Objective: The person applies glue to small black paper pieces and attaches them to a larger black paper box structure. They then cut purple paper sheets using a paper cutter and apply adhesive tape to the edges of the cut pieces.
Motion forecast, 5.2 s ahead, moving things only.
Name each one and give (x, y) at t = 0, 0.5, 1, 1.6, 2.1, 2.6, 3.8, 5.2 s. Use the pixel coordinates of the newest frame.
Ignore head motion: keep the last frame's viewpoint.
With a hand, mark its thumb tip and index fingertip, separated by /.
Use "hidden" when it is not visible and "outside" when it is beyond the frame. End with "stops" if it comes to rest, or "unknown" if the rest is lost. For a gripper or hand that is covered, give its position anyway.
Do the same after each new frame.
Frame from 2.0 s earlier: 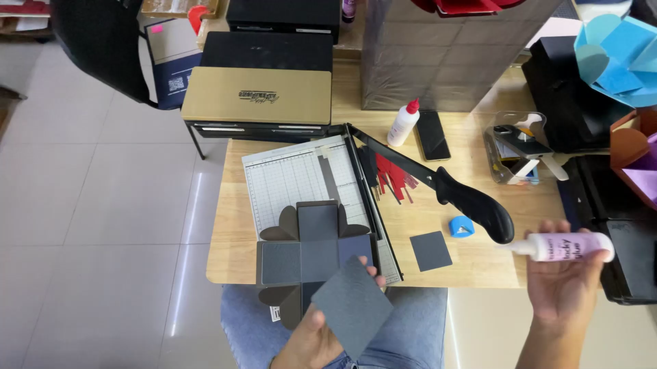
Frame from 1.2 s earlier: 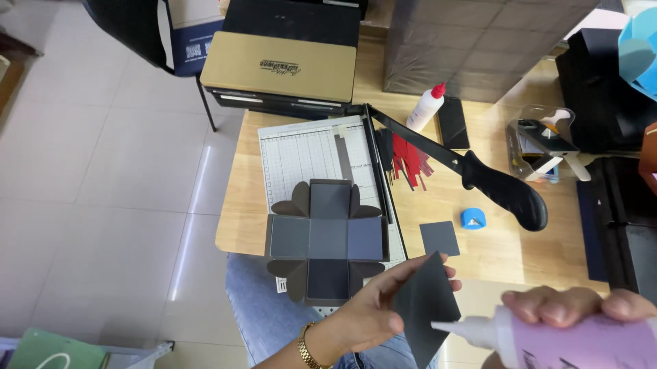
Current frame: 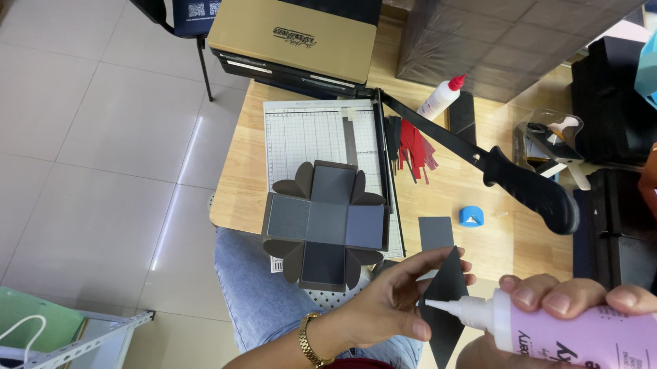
pink-labelled tacky glue bottle: (570, 330) (567, 334) (576, 325) (581, 310) (579, 333) (578, 339) (554, 365) (550, 327)
black paper square: (445, 307) (444, 307) (442, 314) (436, 317) (425, 311) (415, 305) (410, 295) (416, 307)
left hand: (426, 334)/(455, 251) (425, 333)/(456, 251) (416, 345)/(454, 259) (406, 349)/(447, 262) (393, 344)/(441, 253) (379, 333)/(432, 244) (376, 321)/(421, 235) (391, 332)/(431, 246)
right hand: (582, 365)/(617, 300) (589, 363)/(614, 306) (609, 368)/(621, 300) (610, 351)/(629, 285) outside/(622, 311) outside/(610, 318) (604, 354)/(549, 361) (579, 368)/(583, 298)

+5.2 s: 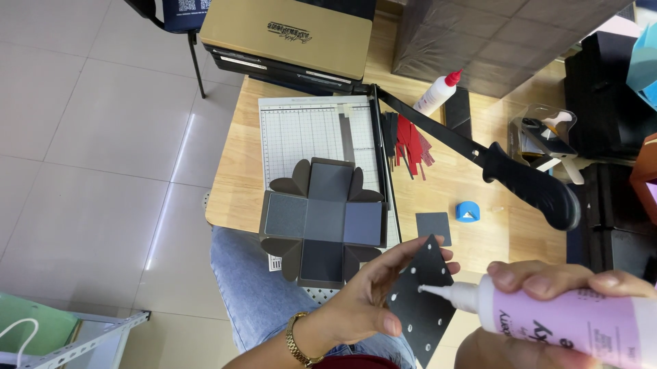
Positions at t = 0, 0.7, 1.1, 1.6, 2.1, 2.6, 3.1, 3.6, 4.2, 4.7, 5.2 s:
pink-labelled tacky glue bottle: (554, 318) (570, 324) (570, 331) (548, 346) (567, 334) (557, 296) (553, 322) (553, 342) (510, 259) (523, 239) (525, 230)
black paper square: (422, 300) (420, 297) (418, 295) (427, 299) (424, 301) (425, 304) (419, 295) (418, 287) (334, 251) (308, 255) (336, 248)
left hand: (399, 326)/(435, 240) (390, 323)/(433, 237) (388, 321)/(432, 236) (402, 325)/(438, 242) (400, 325)/(435, 244) (399, 325)/(434, 247) (392, 320)/(431, 238) (392, 308)/(425, 232) (293, 244)/(348, 212) (260, 269)/(310, 206) (305, 278)/(319, 198)
right hand: (584, 359)/(587, 289) (597, 360)/(604, 296) (601, 361)/(603, 307) (580, 366)/(586, 319) (575, 368)/(612, 311) (587, 329)/(599, 267) (573, 354)/(585, 298) outside/(594, 310) (501, 250)/(502, 250) (502, 247)/(500, 238) (506, 238)/(503, 228)

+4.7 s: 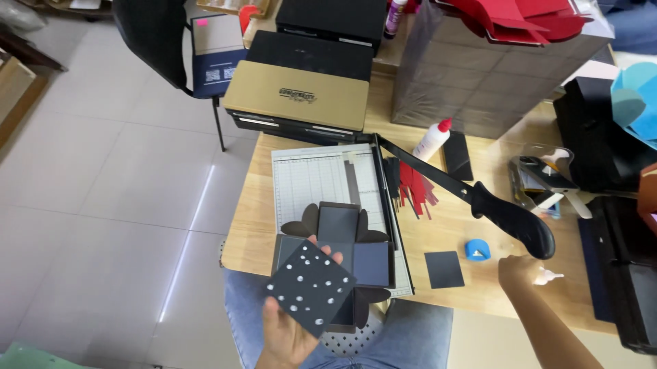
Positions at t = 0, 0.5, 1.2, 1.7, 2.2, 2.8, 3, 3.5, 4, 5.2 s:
black paper square: (310, 287) (334, 279) (415, 295) (489, 301) (404, 264) (362, 261) stops
left hand: (266, 299)/(313, 243) (304, 306)/(319, 234) (411, 325)/(378, 263) (368, 339)/(371, 288) (369, 273)/(352, 237) (341, 279)/(337, 245) (334, 271)/(336, 244) (341, 268)/(344, 246) (345, 267)/(347, 247) (346, 269)/(347, 247)
right hand: (515, 284)/(513, 274) (519, 274)/(515, 264) (430, 352)/(452, 270) (500, 330)/(497, 268) (428, 285)/(396, 245) (362, 284)/(357, 252) (363, 284)/(356, 252) (361, 281)/(355, 250) (361, 282)/(355, 251) (390, 262)/(391, 253)

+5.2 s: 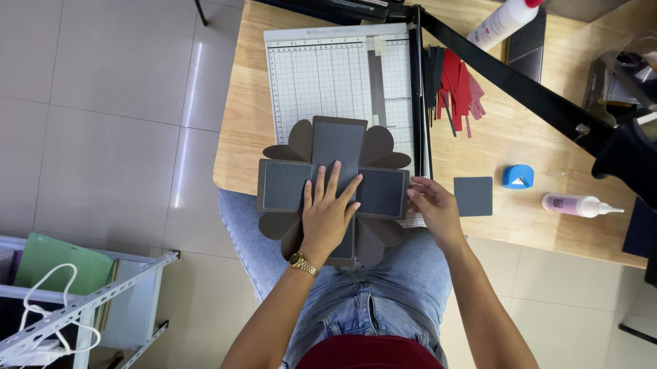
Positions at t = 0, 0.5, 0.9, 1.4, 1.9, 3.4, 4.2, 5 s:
black paper square: (381, 193) (380, 193) (380, 193) (380, 193) (380, 193) (383, 194) (381, 188) (348, 151)
left hand: (358, 201)/(360, 175) (358, 202)/(361, 176) (359, 202)/(361, 175) (359, 202)/(361, 175) (359, 203)/(361, 176) (359, 205)/(360, 176) (360, 202)/(360, 174) (286, 251)/(281, 250)
right hand: (410, 193)/(411, 181) (392, 199)/(393, 190) (392, 199)/(393, 190) (392, 198)/(393, 189) (392, 199)/(393, 190) (390, 196)/(387, 184) (371, 208)/(365, 180) (403, 169)/(411, 139)

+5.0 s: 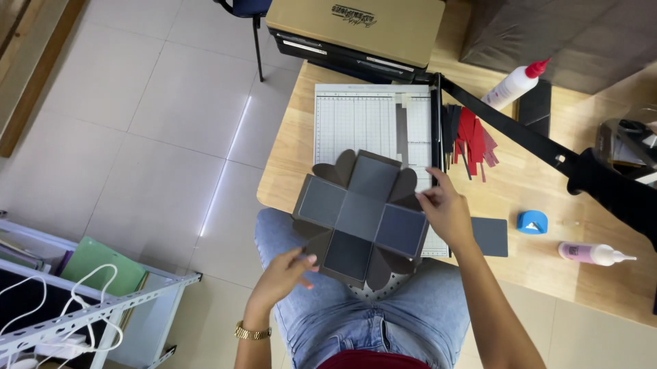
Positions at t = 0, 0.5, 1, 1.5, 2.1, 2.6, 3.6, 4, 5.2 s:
pink-labelled tacky glue bottle: (592, 253) (592, 253) (592, 253) (592, 253) (592, 253) (592, 253) (592, 253) (585, 255) outside
black paper square: (374, 177) (380, 155) stops
black paper square: (489, 237) (489, 237) (485, 245) (494, 270) (513, 295) (466, 262) (492, 276) (463, 279) (445, 285)
unfolded black paper box with petal flaps: (359, 216) (373, 195) stops
left hand: (313, 254)/(308, 257) (365, 218)/(352, 186) (378, 242)/(379, 217) (430, 263)/(434, 231) (522, 332)/(491, 251) (438, 307)/(505, 271) (447, 314)/(528, 275) (407, 302)/(516, 269) (436, 317)/(449, 232)
right hand: (421, 197)/(428, 172) (463, 247)/(476, 236) (480, 249)/(506, 255) (507, 280)/(530, 287) (534, 324)/(610, 350) outside/(571, 360) (561, 252)/(606, 261) (564, 247)/(576, 250) outside

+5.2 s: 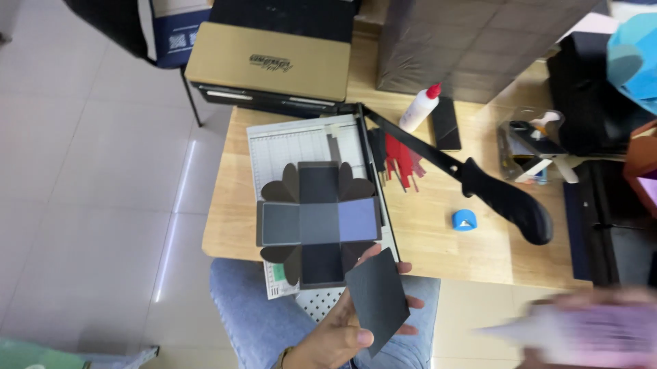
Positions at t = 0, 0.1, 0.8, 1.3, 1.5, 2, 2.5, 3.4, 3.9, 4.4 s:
pink-labelled tacky glue bottle: (585, 333) (604, 333) outside outside (407, 368) (420, 346) (426, 337) (419, 314) (454, 331) (455, 340)
black paper square: (378, 300) (381, 303) (399, 325) (408, 334) (409, 334) (411, 332) (407, 331) (400, 328) (391, 320) (385, 314)
left hand: (371, 333)/(378, 248) (370, 330)/(384, 251) (375, 324)/(415, 271) (389, 344)/(425, 275) (389, 346)/(427, 275) (391, 343)/(429, 275) (388, 343)/(426, 274) (374, 341)/(421, 279) (362, 337)/(415, 276) (356, 327)/(409, 268)
right hand: outside (631, 319)/(624, 303) outside/(569, 300) outside/(551, 292) (556, 365)/(554, 290) (556, 361)/(554, 290) (561, 364)/(560, 298) (557, 327)/(551, 278) (575, 356)/(575, 295) (562, 348)/(561, 306)

